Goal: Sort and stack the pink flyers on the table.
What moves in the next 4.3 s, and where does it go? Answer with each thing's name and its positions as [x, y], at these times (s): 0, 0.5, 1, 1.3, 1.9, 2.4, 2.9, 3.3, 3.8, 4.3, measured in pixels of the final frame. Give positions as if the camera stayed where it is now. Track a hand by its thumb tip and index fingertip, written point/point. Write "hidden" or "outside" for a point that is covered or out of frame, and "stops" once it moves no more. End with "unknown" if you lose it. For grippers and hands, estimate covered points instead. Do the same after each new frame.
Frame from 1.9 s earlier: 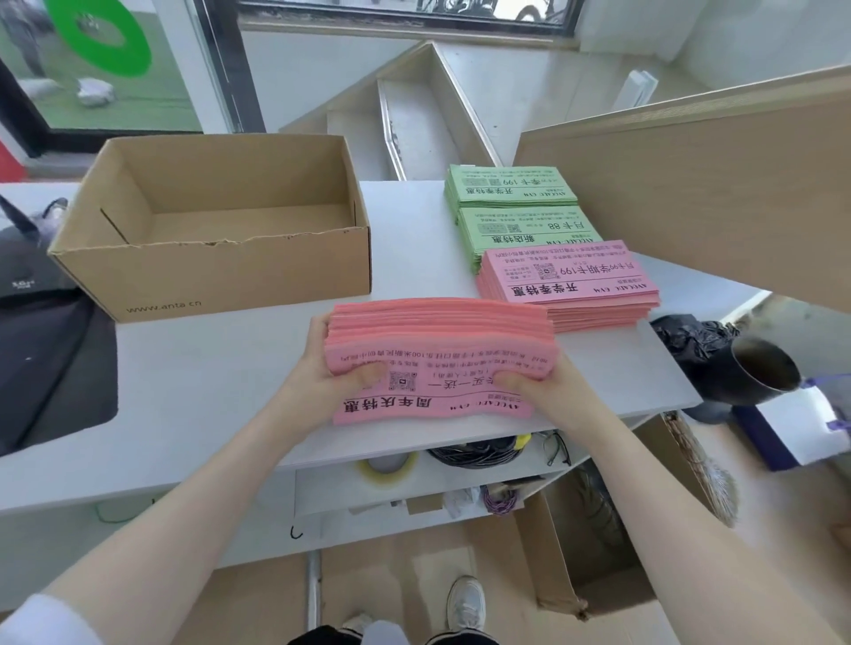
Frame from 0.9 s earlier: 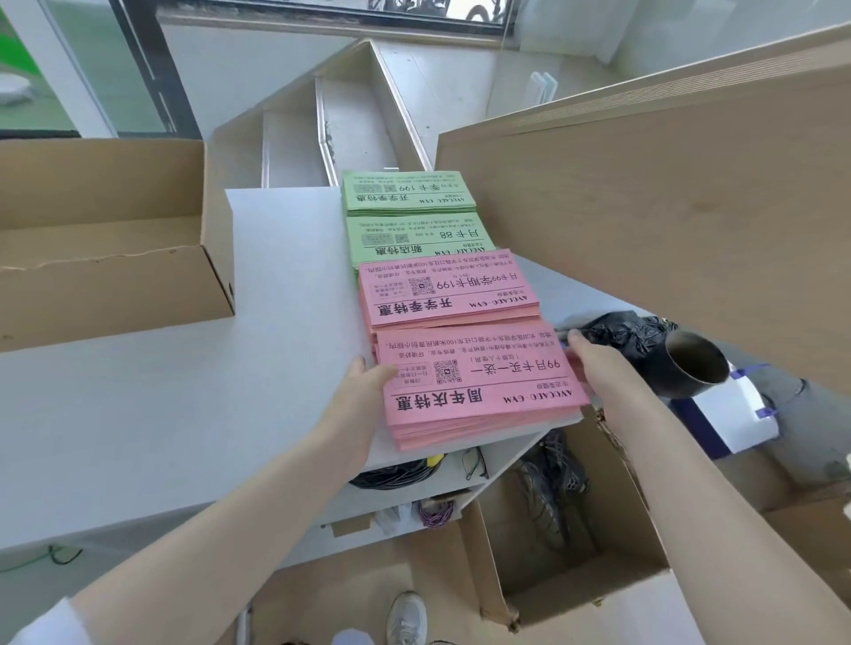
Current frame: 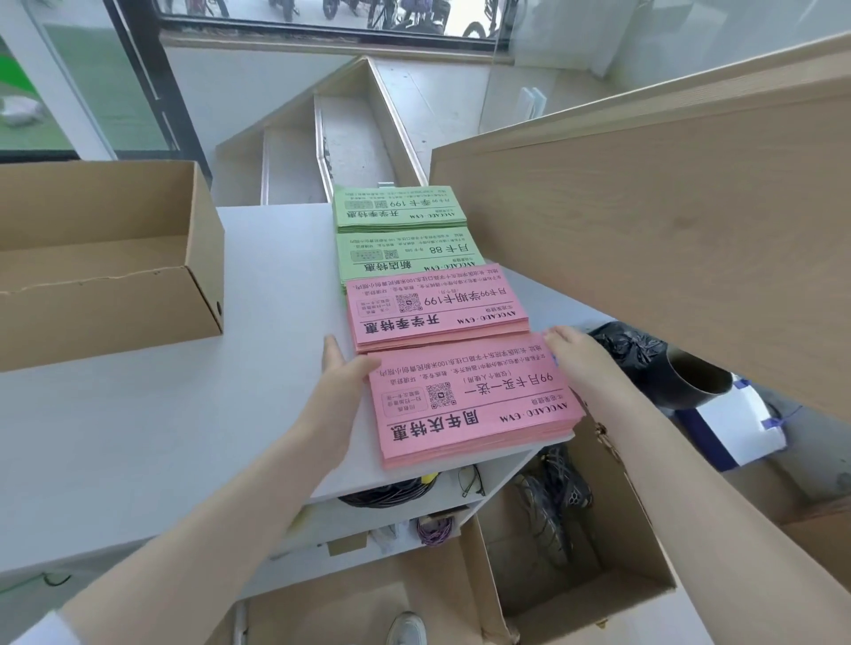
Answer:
left hand: [386, 361]/[339, 332] [369, 316]/[363, 291] [368, 307]/[336, 290] [392, 362]/[356, 340] [375, 353]/[356, 320] [366, 315]/[337, 299] [347, 358]/[334, 346] [369, 362]/[349, 344] [340, 244]/[324, 238] [349, 244]/[368, 254]
right hand: [545, 326]/[547, 337] [493, 338]/[504, 322] [504, 325]/[519, 308] [540, 360]/[522, 355] [524, 364]/[506, 354] [511, 333]/[494, 314] [543, 352]/[509, 356] [541, 367]/[514, 369] [488, 239]/[482, 245] [473, 252]/[467, 264]

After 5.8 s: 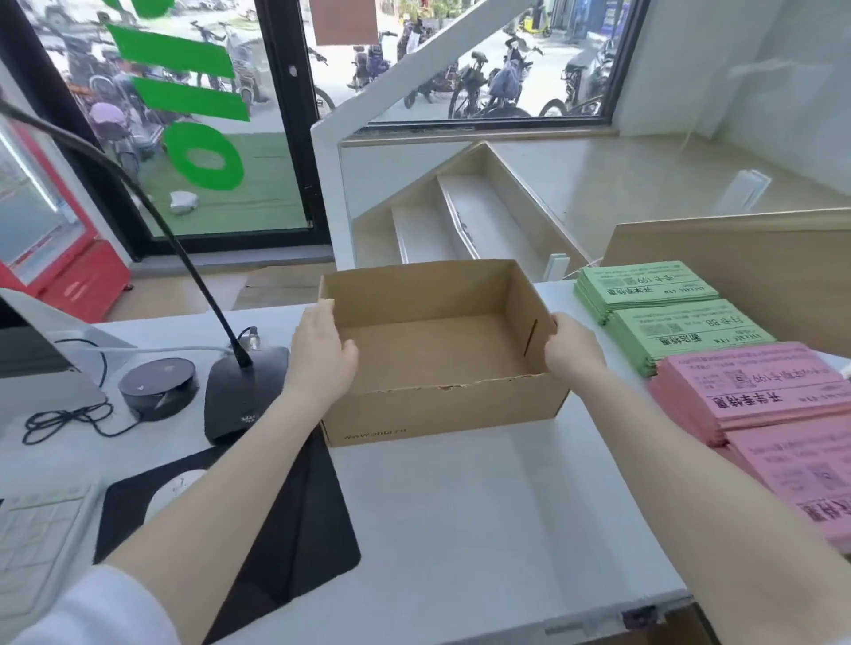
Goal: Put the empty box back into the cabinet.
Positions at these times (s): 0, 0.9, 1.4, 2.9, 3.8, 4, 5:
shallow open cardboard box: [439, 351] [462, 370] outside outside [447, 400] [424, 390] [406, 419]
few loose green flyers: hidden [515, 544] hidden hidden outside [456, 518] [622, 536]
left hand: [346, 343]/[329, 303] [333, 523]/[303, 465] unknown
right hand: [561, 344]/[544, 334] [629, 411]/[630, 408] outside unknown

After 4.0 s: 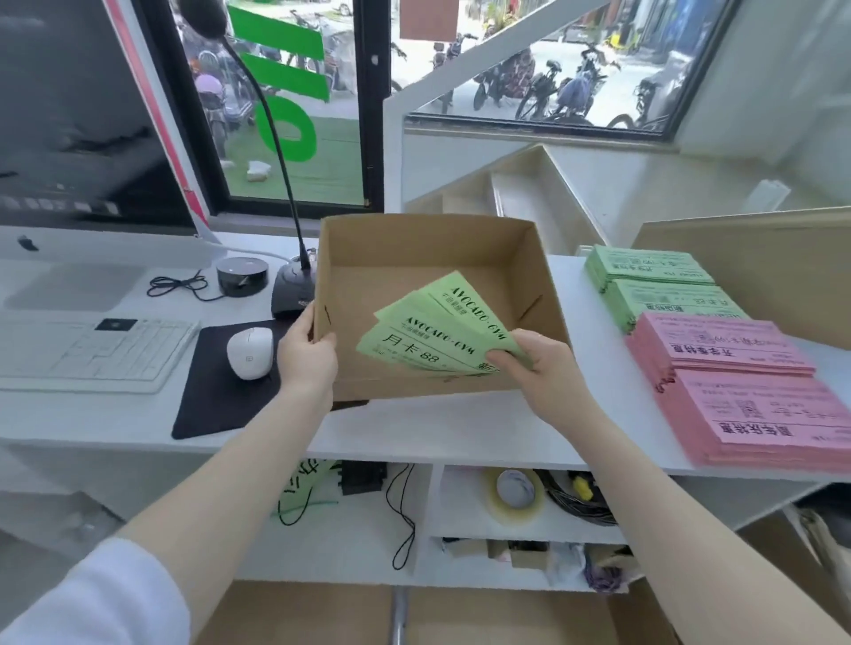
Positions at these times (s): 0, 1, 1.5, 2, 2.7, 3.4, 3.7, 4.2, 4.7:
shallow open cardboard box: [436, 306] [419, 333] stops
few loose green flyers: [436, 332] [548, 371] [526, 407] [527, 411] [635, 343] [688, 289] [683, 303] [668, 302] [679, 301]
left hand: [329, 335]/[328, 294] [488, 361]/[488, 359] [467, 393]/[475, 381] [461, 406]/[474, 389] [636, 290]/[633, 282] [637, 272]/[638, 273] [639, 283]/[627, 285] [628, 295]/[630, 287] [638, 247]/[644, 231]
right hand: [490, 355]/[481, 359] [592, 368]/[598, 360] [600, 413]/[611, 415] [590, 416]/[582, 400] [677, 282]/[666, 280] [752, 289]/[749, 287] [755, 303]/[749, 305] [740, 308]/[731, 319] [659, 266]/[648, 263]

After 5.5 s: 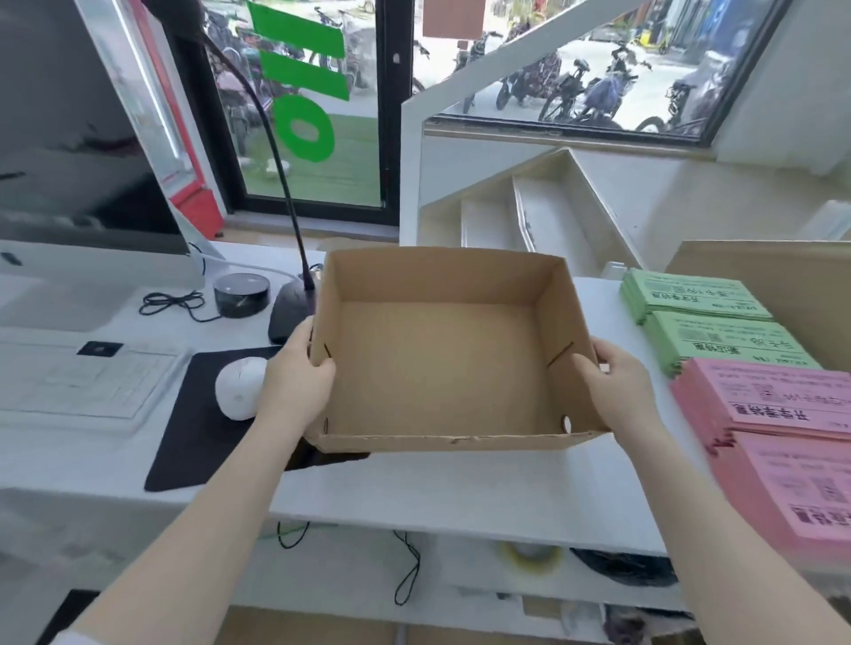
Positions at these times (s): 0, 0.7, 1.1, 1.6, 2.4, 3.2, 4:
shallow open cardboard box: [449, 352] [156, 567] outside hidden hidden hidden hidden
left hand: [329, 356]/[329, 312] outside unknown
right hand: [575, 359]/[566, 355] [315, 523]/[315, 533] outside unknown

